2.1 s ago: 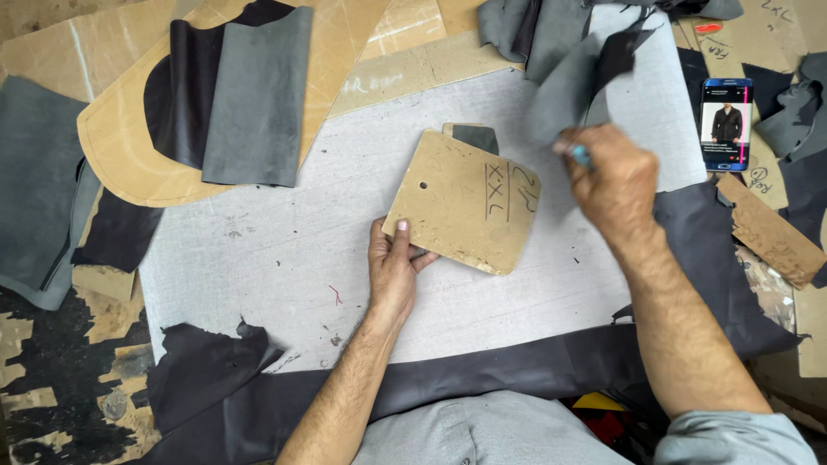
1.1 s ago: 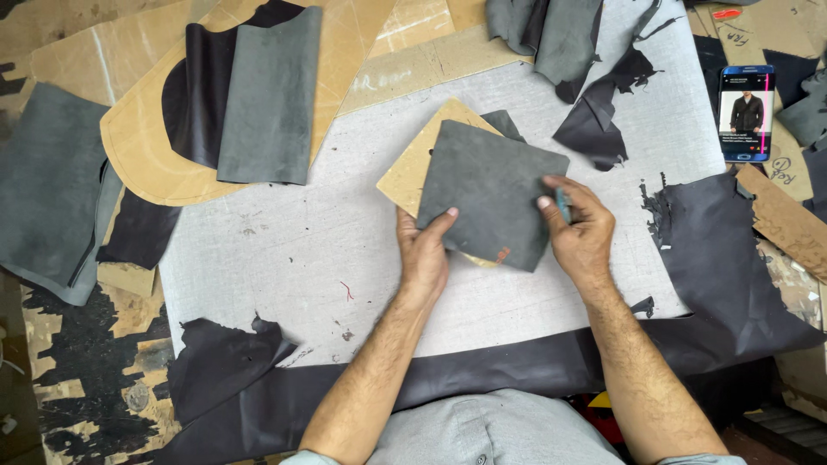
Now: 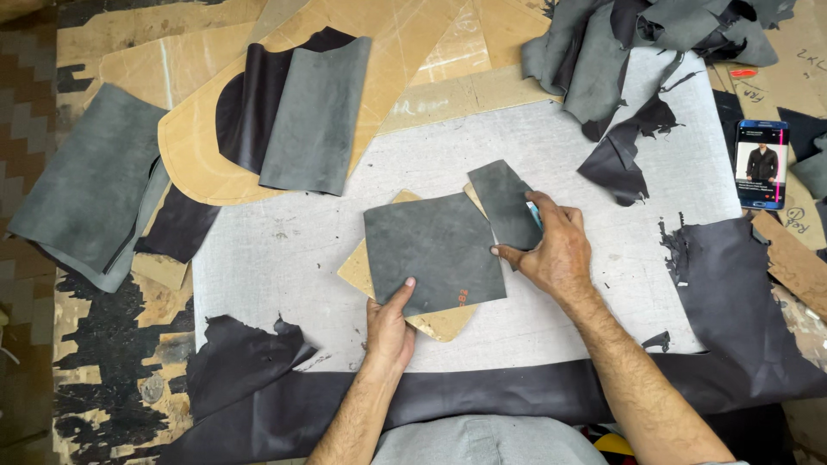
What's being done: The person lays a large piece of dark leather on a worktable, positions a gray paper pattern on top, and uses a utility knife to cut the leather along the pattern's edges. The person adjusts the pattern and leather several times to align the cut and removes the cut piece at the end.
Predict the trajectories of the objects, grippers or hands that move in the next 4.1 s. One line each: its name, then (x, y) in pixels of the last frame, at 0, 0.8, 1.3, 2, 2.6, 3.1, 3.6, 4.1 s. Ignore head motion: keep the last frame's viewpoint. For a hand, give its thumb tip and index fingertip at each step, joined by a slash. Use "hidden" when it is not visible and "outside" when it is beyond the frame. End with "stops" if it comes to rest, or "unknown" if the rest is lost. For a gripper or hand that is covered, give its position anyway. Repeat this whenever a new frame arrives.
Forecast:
tan cardboard template marked XXL: (394, 291) (382, 280) (409, 237) (432, 166) stops
square gray leather piece: (433, 252) (432, 255) (427, 207) (405, 140) stops
small gray leather piece with cardboard template: (503, 204) (493, 200) (473, 180) (447, 109) stops
blue utility knife: (535, 213) (514, 203) (558, 232) (730, 364) outside (730, 444) (772, 333) hidden
large dark leather hide: (498, 393) (498, 393) (498, 393) (565, 402) outside (588, 218) (472, 260) (472, 245)
left hand: (409, 283)/(399, 270) (409, 291)/(413, 275) (417, 239)/(411, 217) (524, 418)/(526, 355) outside (299, 177)/(259, 134) (275, 356)/(266, 375) (260, 419)/(282, 421)
right hand: (496, 256)/(529, 198) (506, 247)/(521, 177) (503, 260)/(541, 200) (718, 346)/(735, 355) outside (700, 406)/(730, 392) (726, 331)/(763, 329) (756, 315)/(753, 336)

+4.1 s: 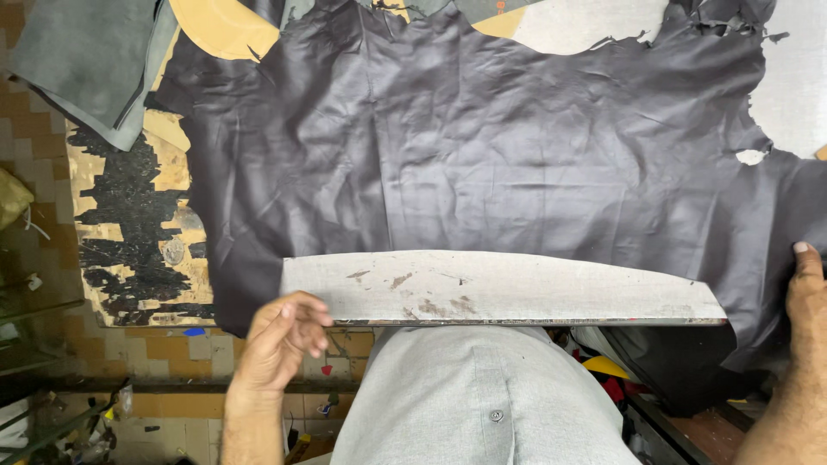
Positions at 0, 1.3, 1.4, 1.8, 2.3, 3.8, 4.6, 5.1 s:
large dark leather hide: (504, 149) (484, 163) (479, 168) (467, 173) (434, 167) (524, 99) stops
gray sleeve-shaped leather pattern piece: (291, 9) (291, 9) (291, 9) (291, 9) (291, 9) outside (478, 189) (494, 185)
left hand: (279, 288)/(300, 294) (223, 257)/(204, 247) (221, 254)/(208, 246) (220, 256)/(213, 248) (209, 235)/(197, 228) (34, 7)/outside (320, 208)/(327, 106) (321, 148)/(311, 112)

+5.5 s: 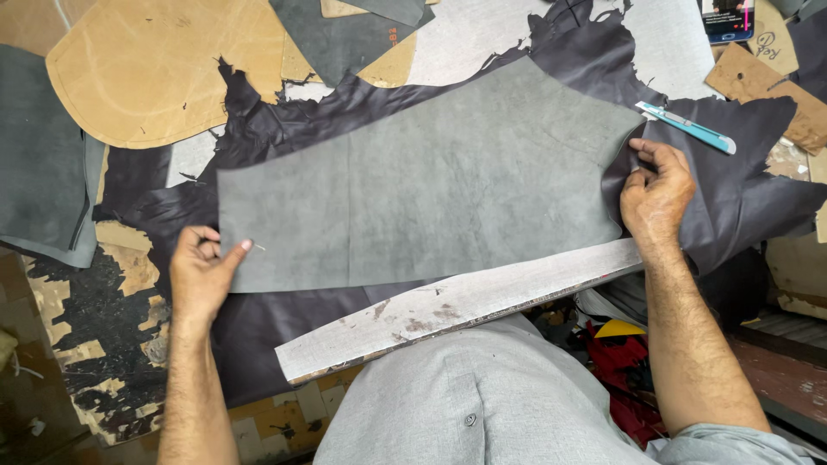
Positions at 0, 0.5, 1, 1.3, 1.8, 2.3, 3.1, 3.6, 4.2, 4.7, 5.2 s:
large dark leather hide: (375, 107) (375, 107) (375, 107) (375, 107) (375, 107) (375, 107) (375, 107) (375, 107) (375, 107) (385, 82) (379, 95)
gray sleeve-shaped leather pattern piece: (433, 187) (445, 183) (442, 185) (445, 193) (443, 190) (448, 190) (449, 179) (451, 184) (429, 195) stops
left hand: (246, 242)/(223, 239) (255, 264)/(243, 258) (254, 262)/(245, 258) (257, 259)/(246, 255) (249, 254)/(236, 251) (230, 257)/(223, 254) (220, 255)/(213, 255) (224, 255)/(216, 256) (537, 177)/(509, 103) stops
right hand: (639, 170)/(635, 142) (636, 182)/(670, 155) (646, 174)/(647, 165) (656, 188)/(650, 179) (654, 187)/(647, 177) (650, 185)/(647, 177) (643, 177)/(641, 173) (651, 191)/(646, 190) (526, 68)/(523, 37) (488, 67)/(494, 59) (476, 81)/(480, 71)

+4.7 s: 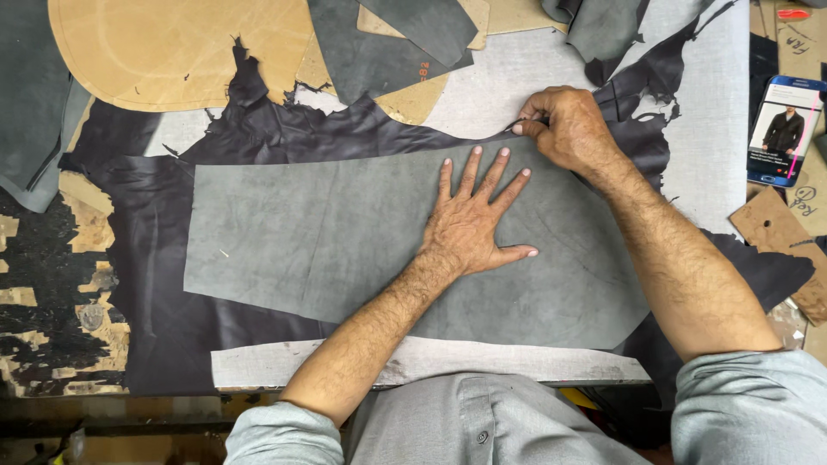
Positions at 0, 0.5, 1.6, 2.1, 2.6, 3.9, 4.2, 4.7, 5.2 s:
gray sleeve-shaped leather pattern piece: (413, 239) (414, 242) (449, 224) (450, 225) (434, 235) (405, 237) (429, 242) (428, 279) (484, 261)
left hand: (533, 254)/(525, 172) (534, 255)/(527, 174) (275, 239)/(235, 216) (270, 241)/(227, 218) (216, 256)/(183, 247) (186, 239)/(174, 233) (195, 245)/(172, 235) (321, 420)/(280, 323) (426, 321)/(440, 300)
right hand: (515, 128)/(524, 121) (498, 139)/(505, 130) unknown

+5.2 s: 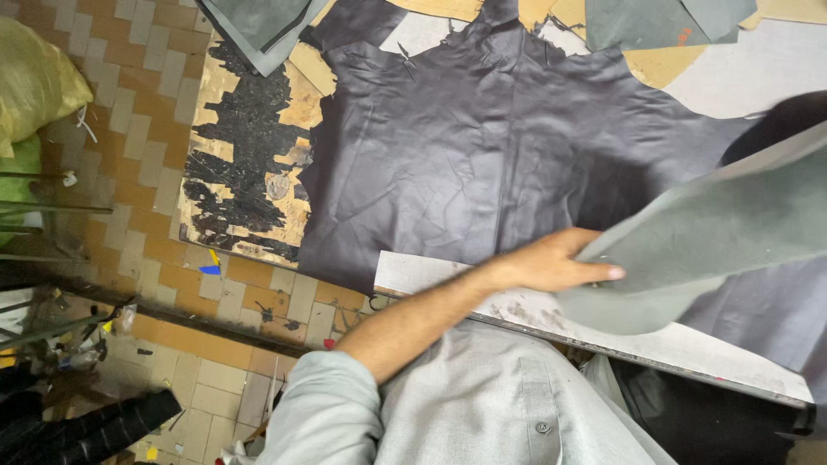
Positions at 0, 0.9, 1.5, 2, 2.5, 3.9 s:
gray sleeve-shaped leather pattern piece: (717, 232) (616, 198) (618, 201) (609, 207) (598, 196) (610, 198)
left hand: (620, 276)/(620, 264) (415, 117)/(394, 96) (414, 144)/(407, 122) (412, 134)/(407, 123) (410, 136)/(400, 115) (472, 178)/(443, 120)
right hand: (758, 211)/(765, 190) (812, 296)/(808, 288) unknown

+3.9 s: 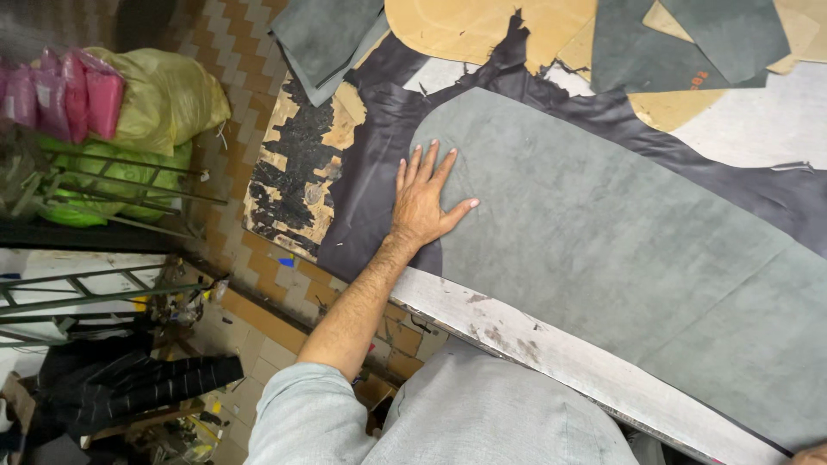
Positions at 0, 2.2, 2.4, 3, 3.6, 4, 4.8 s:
gray sleeve-shaped leather pattern piece: (614, 239) (663, 264) (614, 292) (596, 248) (596, 235) (611, 240) (587, 240)
left hand: (476, 204)/(453, 149) (491, 295)/(502, 277) (394, 196)/(403, 188) (415, 133)/(406, 115) (419, 132)/(406, 113) (422, 130)/(412, 121) (405, 134)/(402, 126)

